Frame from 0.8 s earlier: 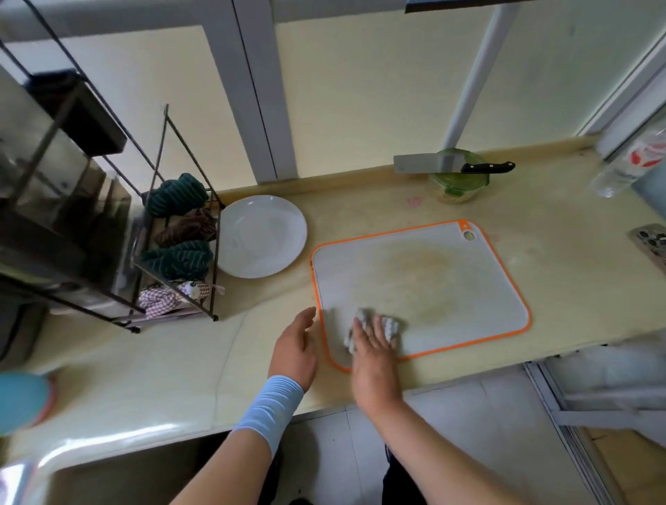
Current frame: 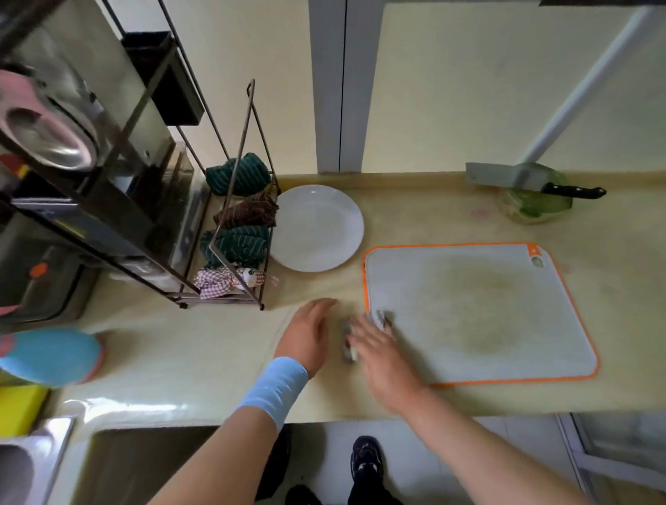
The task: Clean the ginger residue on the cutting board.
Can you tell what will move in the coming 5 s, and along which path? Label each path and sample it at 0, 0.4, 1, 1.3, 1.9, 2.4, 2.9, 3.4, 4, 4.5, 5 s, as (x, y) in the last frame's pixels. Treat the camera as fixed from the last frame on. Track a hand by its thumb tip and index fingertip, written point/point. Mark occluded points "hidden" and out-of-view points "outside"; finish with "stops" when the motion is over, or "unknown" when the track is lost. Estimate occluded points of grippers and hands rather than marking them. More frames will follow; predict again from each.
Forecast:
gray and white striped cloth: (364, 333) (357, 293) (348, 375) (248, 448) (177, 495) (202, 402) (246, 189) (250, 192) (234, 194) stops
black-handled cleaver: (528, 180) (528, 180) (528, 180) (528, 180) (528, 180) (528, 180) (528, 180) (528, 180) (528, 180) (530, 180) (478, 212)
left hand: (320, 324)/(333, 303) (335, 310)/(340, 278) (322, 393)/(332, 379) (209, 474)/(222, 456) outside/(155, 453) (157, 396)/(157, 379) (161, 143)/(197, 138) (226, 160)/(233, 135) (378, 131)/(385, 106) (525, 187)/(523, 169) (502, 198)/(500, 185)
right hand: (359, 355)/(346, 338) (363, 314)/(360, 277) (336, 423)/(323, 393) (224, 481)/(216, 451) (152, 486)/(161, 501) (184, 424)/(149, 415) (237, 150)/(269, 175) (235, 129)/(238, 116) (428, 150)/(415, 145) (572, 190)/(563, 173) (527, 219)/(516, 209)

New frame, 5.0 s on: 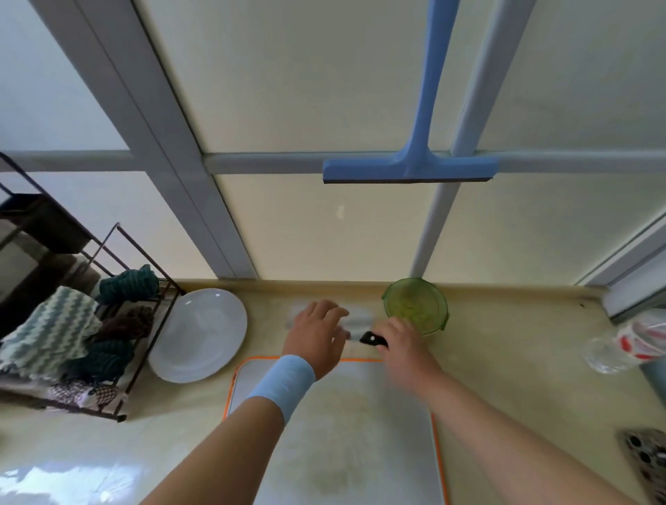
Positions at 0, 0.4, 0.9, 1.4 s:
black-handled cleaver: (354, 327) (329, 409) (331, 417) (331, 417)
round green lidded container: (415, 306) (415, 306) (409, 306) (341, 312)
left hand: (341, 329)/(345, 314) (332, 398)/(333, 384) (390, 316)/(378, 293) (332, 307)/(313, 292)
right hand: (382, 345)/(373, 333) (355, 423)/(348, 413) (417, 310)/(419, 290) (340, 324)/(353, 296)

